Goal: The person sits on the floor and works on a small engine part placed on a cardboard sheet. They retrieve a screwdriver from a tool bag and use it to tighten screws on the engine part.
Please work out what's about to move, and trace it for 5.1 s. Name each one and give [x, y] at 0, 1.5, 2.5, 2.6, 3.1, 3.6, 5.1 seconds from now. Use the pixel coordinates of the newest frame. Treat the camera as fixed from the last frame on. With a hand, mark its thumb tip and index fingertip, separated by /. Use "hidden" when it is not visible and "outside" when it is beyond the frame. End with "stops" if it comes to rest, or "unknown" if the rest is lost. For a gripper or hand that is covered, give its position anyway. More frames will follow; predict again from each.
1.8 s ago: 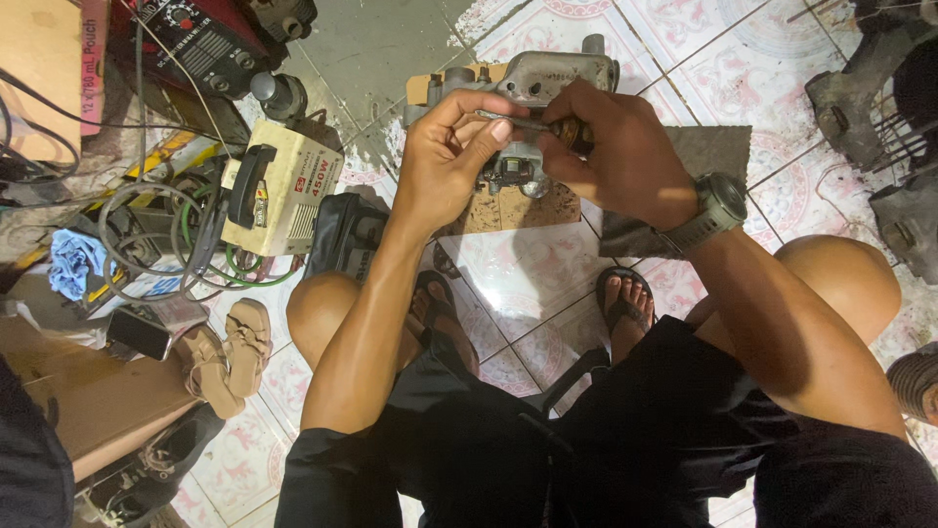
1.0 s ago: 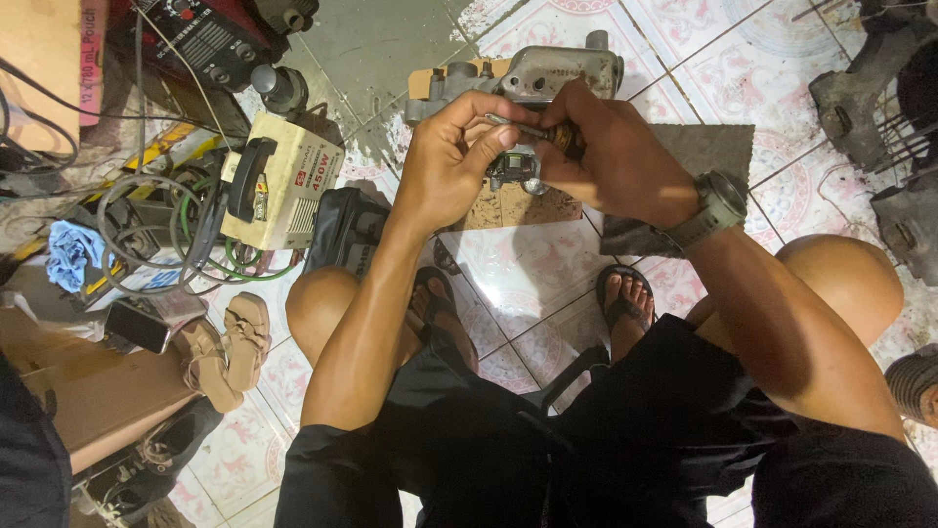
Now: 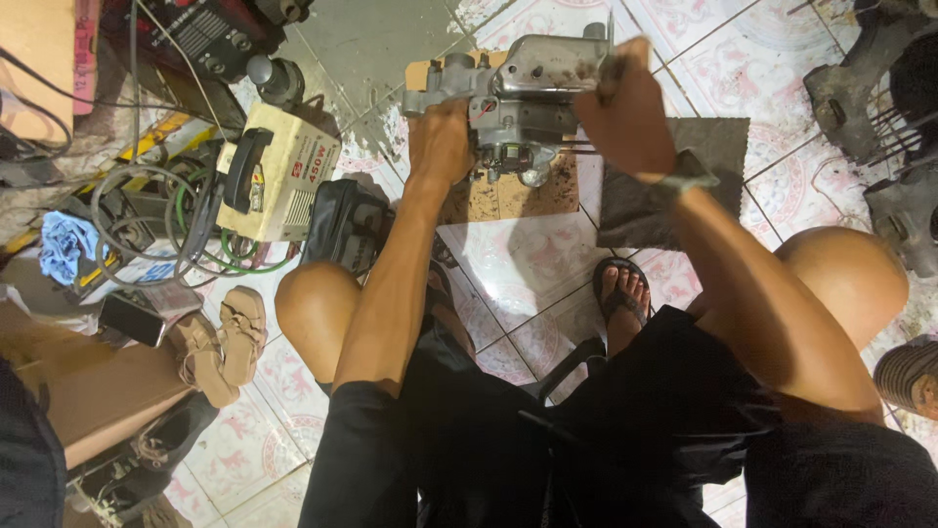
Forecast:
yellow and black screwdriver: [608, 66] [592, 162] [537, 234] [537, 234] [534, 230] [532, 230] [534, 216]
left hand: [461, 152]/[464, 103] [461, 162]/[462, 143] [513, 198]/[496, 151] [518, 200]/[499, 153] [523, 196]/[501, 152] [515, 195]/[502, 154] [497, 198]/[498, 161]
right hand: [589, 91]/[606, 75] [587, 162]/[599, 146] [529, 234]/[530, 249] [536, 227]/[527, 234] [533, 222]/[518, 227] stops

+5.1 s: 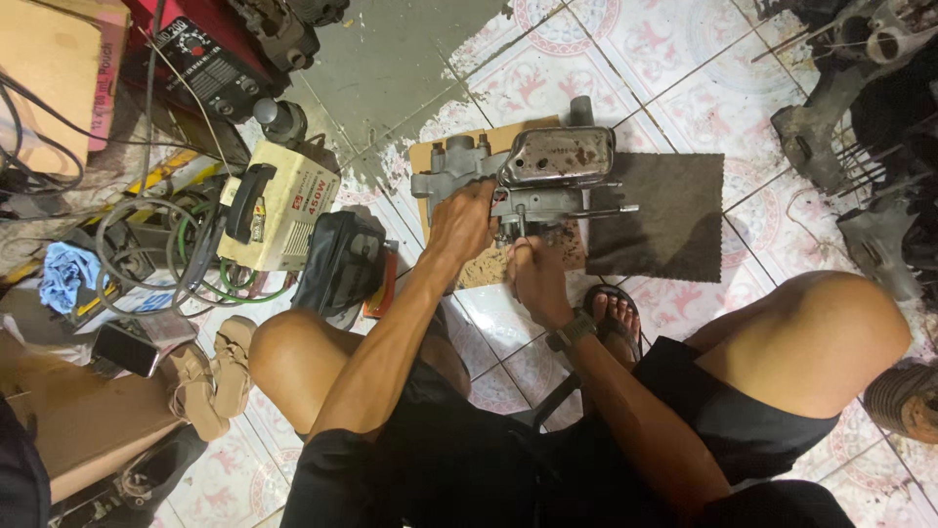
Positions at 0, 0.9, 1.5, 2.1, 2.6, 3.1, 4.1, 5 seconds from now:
left hand: [489, 226]/[489, 192] [525, 231]/[521, 237] [529, 227]/[527, 233] stops
right hand: [521, 242]/[507, 259] [517, 249]/[508, 260] [517, 259]/[509, 262] [517, 260]/[506, 259] [519, 262]/[510, 258] [517, 262]/[505, 261] stops

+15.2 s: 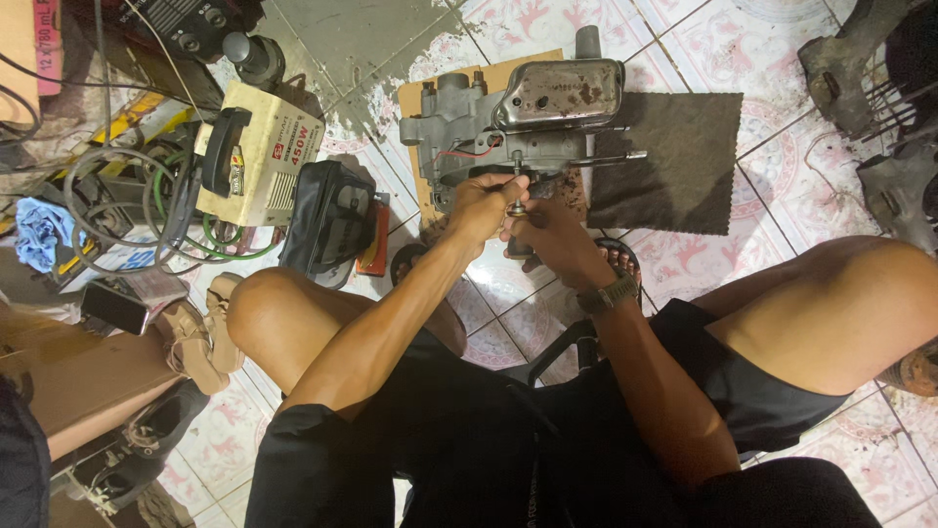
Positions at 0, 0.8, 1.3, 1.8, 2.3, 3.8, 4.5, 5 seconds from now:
yellow and black screwdriver: [516, 211] [515, 213] [515, 213] [549, 226] [644, 221] [726, 221] [658, 196] [647, 147]
left hand: [526, 183]/[524, 185] [527, 185]/[520, 183] [521, 177]/[519, 172] [526, 176]/[529, 178] [605, 225]/[599, 234] [615, 246]/[625, 232] [618, 207]/[611, 185] [606, 214]/[603, 196]
right hand: [504, 223]/[511, 212] [509, 227]/[514, 212] [501, 225]/[508, 217] [533, 237]/[541, 225] [614, 219]/[606, 220] [713, 212]/[731, 218] [651, 189]/[648, 194] [642, 154]/[646, 158]

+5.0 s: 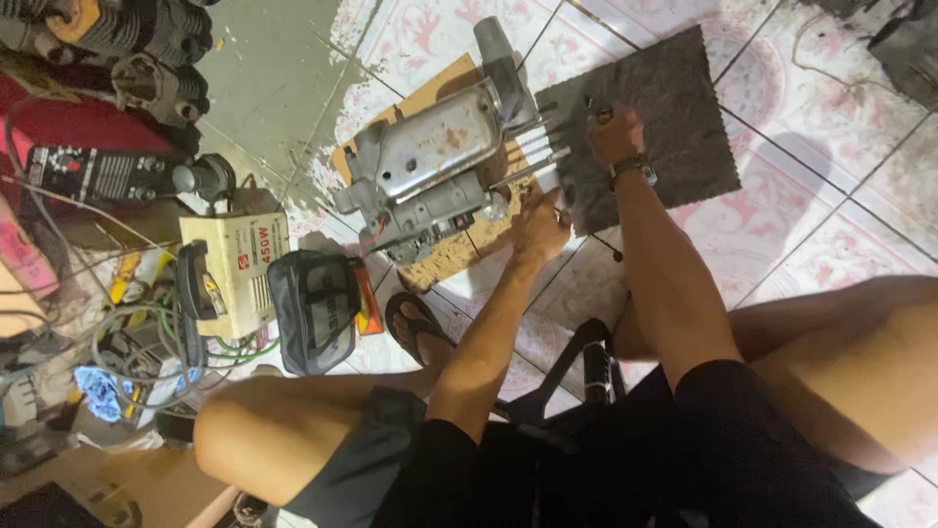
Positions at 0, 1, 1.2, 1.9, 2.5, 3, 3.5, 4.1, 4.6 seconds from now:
yellow and black screwdriver: [599, 113] [587, 91] [614, 65] [517, 178] [472, 284] [474, 267] [471, 265] [470, 264] [457, 267]
left hand: [566, 212]/[560, 191] [576, 190]/[569, 166] [577, 197]/[567, 178] [516, 258]/[519, 243] [444, 257]/[451, 246] [462, 246]/[472, 241] [467, 246]/[477, 246] [468, 247]/[479, 254] [442, 259]/[453, 267]
right hand: [596, 123]/[603, 125] [576, 82]/[574, 84] [596, 66]/[602, 62] [500, 177]/[488, 182] [465, 273]/[459, 269] [470, 258]/[463, 259] [468, 250]/[459, 251] [468, 249]/[462, 253] [454, 274]/[449, 276]

